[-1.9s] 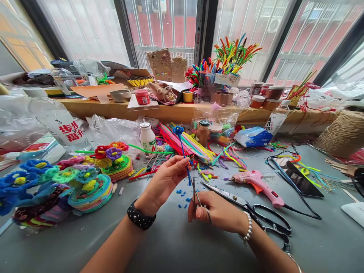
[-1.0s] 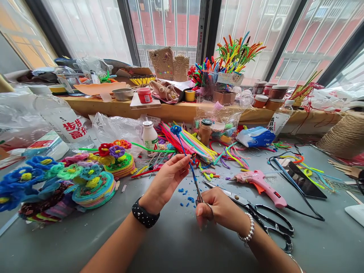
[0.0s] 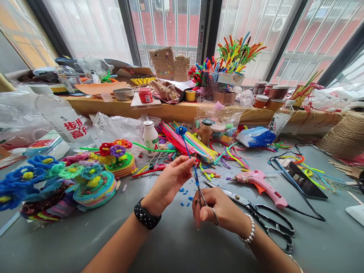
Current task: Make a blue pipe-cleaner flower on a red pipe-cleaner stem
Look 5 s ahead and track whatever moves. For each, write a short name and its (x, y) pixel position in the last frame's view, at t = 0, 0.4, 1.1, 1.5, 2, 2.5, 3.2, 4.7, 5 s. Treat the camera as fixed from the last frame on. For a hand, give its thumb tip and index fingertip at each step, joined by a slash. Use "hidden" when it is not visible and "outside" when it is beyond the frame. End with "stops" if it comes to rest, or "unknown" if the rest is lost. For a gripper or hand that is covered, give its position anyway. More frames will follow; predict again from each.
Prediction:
left hand: (193, 162)/(190, 161) (194, 163)/(191, 163) (194, 162)/(190, 162) (191, 159)/(188, 159) (198, 165)/(195, 168) (198, 164)/(194, 167) (197, 163)/(197, 166) (195, 162)/(194, 160) (196, 164)/(194, 161)
right hand: (202, 214)/(198, 231) (211, 210)/(196, 231) (209, 209)/(198, 229) (197, 202)/(204, 225) (208, 211)/(193, 223) (198, 212)/(200, 227) (198, 209)/(194, 225) (193, 212)/(199, 229) (204, 209)/(195, 227)

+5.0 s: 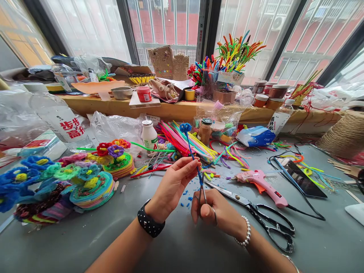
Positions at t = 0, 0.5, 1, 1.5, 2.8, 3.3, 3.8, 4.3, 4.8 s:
blue pipe-cleaner flower: (190, 148) (183, 147) (193, 151) (184, 145) (186, 147) (188, 147) (188, 147) (187, 147) (180, 145)
small metal scissors: (202, 187) (210, 183) (225, 176) (220, 176) (201, 194) (200, 192) stops
left hand: (196, 164)/(194, 161) (191, 160)/(189, 157) (201, 166)/(199, 168) (197, 163)/(196, 165) (197, 163)/(190, 169) (199, 164)/(191, 171) (200, 165)/(192, 171) (199, 164)/(191, 169) (195, 161)/(191, 166)
right hand: (204, 210)/(195, 228) (207, 204)/(198, 215) (202, 186)/(202, 197) (203, 187)/(197, 202) (195, 216)/(193, 217) (196, 214)/(195, 223) (201, 212)/(194, 231) (196, 208)/(198, 233) (195, 203)/(207, 230)

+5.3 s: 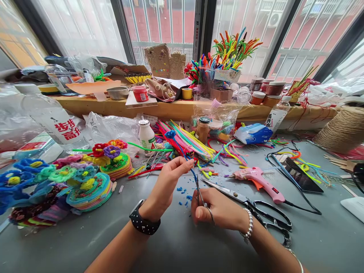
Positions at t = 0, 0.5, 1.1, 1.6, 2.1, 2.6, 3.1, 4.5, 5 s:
blue pipe-cleaner flower: (180, 150) (182, 150) (186, 152) (181, 147) (176, 146) (183, 150) (187, 153) (182, 149) (188, 152)
small metal scissors: (198, 189) (197, 190) (196, 192) (197, 189) (202, 181) (202, 187) (202, 191) stops
left hand: (193, 161)/(185, 172) (194, 162)/(184, 173) (196, 163)/(187, 173) (191, 161)/(186, 170) (191, 160)/(187, 165) (195, 161)/(195, 166) (195, 163)/(196, 170) (191, 159)/(191, 164) (196, 164)/(195, 172)
right hand: (198, 213)/(197, 224) (196, 216)/(198, 226) (192, 215)/(198, 229) (194, 207)/(200, 232) (200, 199)/(201, 223) (203, 207)/(199, 224) (205, 218)/(203, 232) (203, 214)/(205, 230) (206, 222)/(205, 230)

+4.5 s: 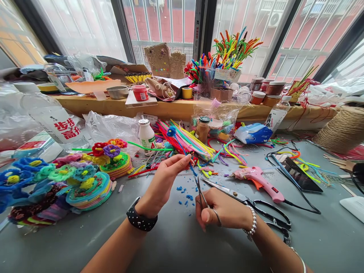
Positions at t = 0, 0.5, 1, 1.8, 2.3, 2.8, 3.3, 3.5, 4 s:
blue pipe-cleaner flower: (181, 148) (188, 151) (188, 151) (192, 154) (191, 154) (191, 154) (194, 156) (196, 156) (199, 158)
left hand: (190, 159)/(191, 164) (196, 163)/(195, 172) (195, 163)/(193, 172) (197, 164)/(195, 174) (196, 164)/(195, 174) (196, 164)/(195, 174) (197, 167)/(197, 176) (198, 168)/(198, 177) (200, 169)/(198, 180)
right hand: (203, 213)/(205, 229) (206, 221)/(204, 229) (203, 222)/(206, 228) (202, 224)/(206, 230) (203, 227)/(207, 229) (203, 229)/(206, 232) (200, 231)/(206, 229) (199, 232)/(207, 230) (200, 236)/(208, 232)

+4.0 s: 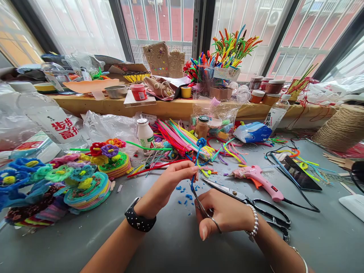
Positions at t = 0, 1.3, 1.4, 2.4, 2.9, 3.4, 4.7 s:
blue pipe-cleaner flower: (197, 157) (189, 146) (186, 145) (192, 150) (187, 148) (188, 147) (191, 147)
small metal scissors: (197, 198) (198, 193) stops
left hand: (198, 169)/(196, 179) (194, 160)/(194, 167) (193, 160)/(193, 166) (198, 164)/(198, 172) (195, 162)/(198, 164) (194, 164)/(193, 169) (197, 165)/(193, 170)
right hand: (198, 236)/(207, 231) (190, 222)/(203, 232) (190, 220)/(203, 233) (199, 221)/(202, 233) (196, 214)/(204, 231) (200, 221)/(200, 225) (198, 220)/(200, 229)

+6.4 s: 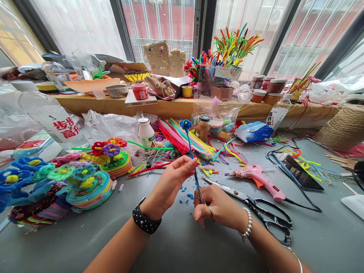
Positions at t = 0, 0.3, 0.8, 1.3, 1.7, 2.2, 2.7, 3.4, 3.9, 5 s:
blue pipe-cleaner flower: (189, 146) (187, 144) (189, 147) (191, 147) (188, 146) (196, 151) (187, 149) (186, 149) (190, 150) (185, 148)
small metal scissors: (199, 190) (200, 191) (200, 190) (201, 191) (201, 193) (218, 173) (217, 173) (199, 188) (197, 191) (198, 192)
left hand: (196, 162)/(192, 169) (193, 160)/(189, 167) (194, 162)/(190, 169) (198, 164)/(193, 171) (194, 161)/(190, 168) (201, 166)/(197, 174) (190, 158)/(192, 161) (191, 158)/(190, 161) (196, 160)/(194, 164) (191, 157)/(190, 159)
right hand: (193, 214)/(203, 227) (190, 211)/(203, 226) (197, 213)/(200, 227) (189, 214)/(203, 225) (188, 210)/(207, 227) (196, 185)/(204, 199) (197, 186)/(206, 202) (201, 206)/(185, 214) (195, 214)/(192, 229) (191, 205)/(205, 232)

